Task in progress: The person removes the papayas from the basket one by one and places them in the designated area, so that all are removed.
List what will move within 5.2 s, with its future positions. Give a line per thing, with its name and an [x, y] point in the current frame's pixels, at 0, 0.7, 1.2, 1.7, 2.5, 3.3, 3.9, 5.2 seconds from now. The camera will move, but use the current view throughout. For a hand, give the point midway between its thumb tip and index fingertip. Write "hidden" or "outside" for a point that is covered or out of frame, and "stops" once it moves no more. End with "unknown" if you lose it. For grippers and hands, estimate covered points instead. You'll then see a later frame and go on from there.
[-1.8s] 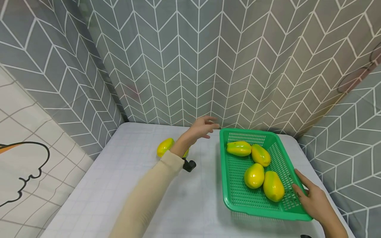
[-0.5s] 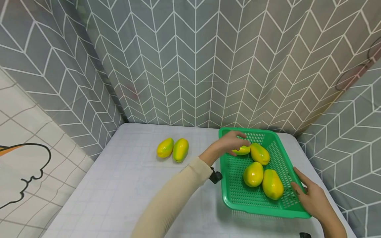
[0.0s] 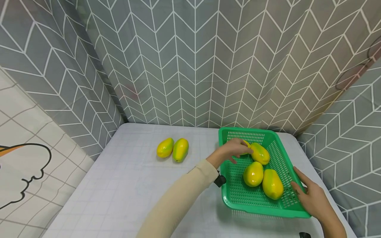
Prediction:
yellow-green papaya: [253, 175] [253, 175] [253, 175] [253, 175] [254, 174] [253, 174] [256, 172] [244, 161]
left hand: [251, 151] [250, 157] [255, 161] [256, 163] [258, 171] [259, 172] [262, 170] [248, 156]
right hand: [294, 174] [294, 174] [294, 174] [294, 174] [295, 174] [295, 174] [296, 176] [302, 182]

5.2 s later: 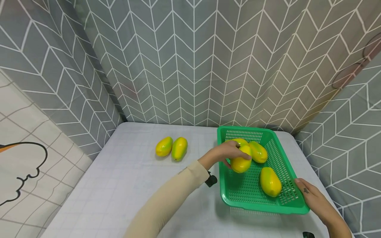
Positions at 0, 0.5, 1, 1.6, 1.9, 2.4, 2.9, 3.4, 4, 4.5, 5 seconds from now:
yellow-green papaya: [242, 159] [231, 155] [213, 148] [190, 145] [179, 142] [162, 141] [146, 141] [144, 145] [146, 147] stops
left hand: [246, 154] [234, 148] [215, 141] [191, 139] [178, 136] [160, 133] [144, 134] [141, 140] [143, 142] stops

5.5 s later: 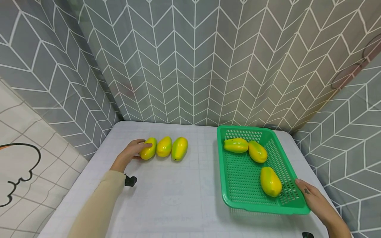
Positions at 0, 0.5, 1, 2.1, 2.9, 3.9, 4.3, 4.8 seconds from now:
left hand: [145, 144] [142, 140] [143, 133] [169, 123] [191, 123] [224, 128] [235, 132] [250, 139]

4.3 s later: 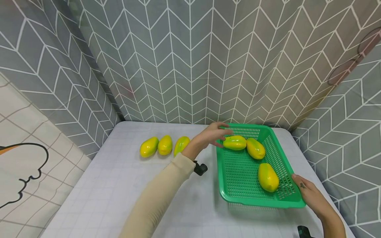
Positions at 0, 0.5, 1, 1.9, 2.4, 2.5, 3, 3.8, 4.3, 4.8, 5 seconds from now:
left hand: [231, 129] [246, 135] [257, 143] [266, 155] [269, 160] [270, 162] [272, 169] [277, 177] [275, 177] [274, 172] [275, 170]

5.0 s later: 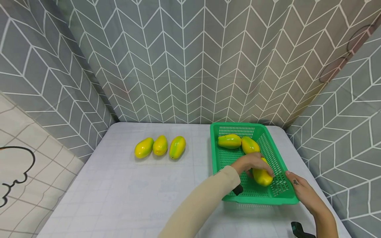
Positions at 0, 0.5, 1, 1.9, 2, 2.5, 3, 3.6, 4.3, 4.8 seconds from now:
yellow-green papaya: [262, 172] [260, 166] [257, 161] [239, 149] [236, 147] [224, 145] [212, 144] [198, 145] [183, 151] [177, 156]
left hand: [269, 168] [267, 161] [265, 155] [244, 142] [242, 141] [228, 137] [214, 137] [200, 139] [184, 145] [178, 150]

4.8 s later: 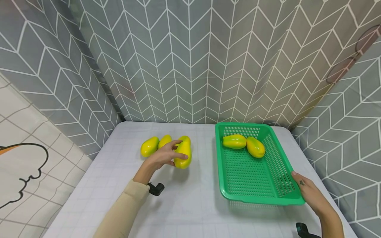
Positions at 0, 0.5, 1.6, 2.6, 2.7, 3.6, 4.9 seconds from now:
yellow-green papaya: [183, 155] [180, 162] [176, 168] stops
left hand: [183, 149] [181, 157] [178, 164] [177, 162] [176, 161] [176, 145] [201, 134]

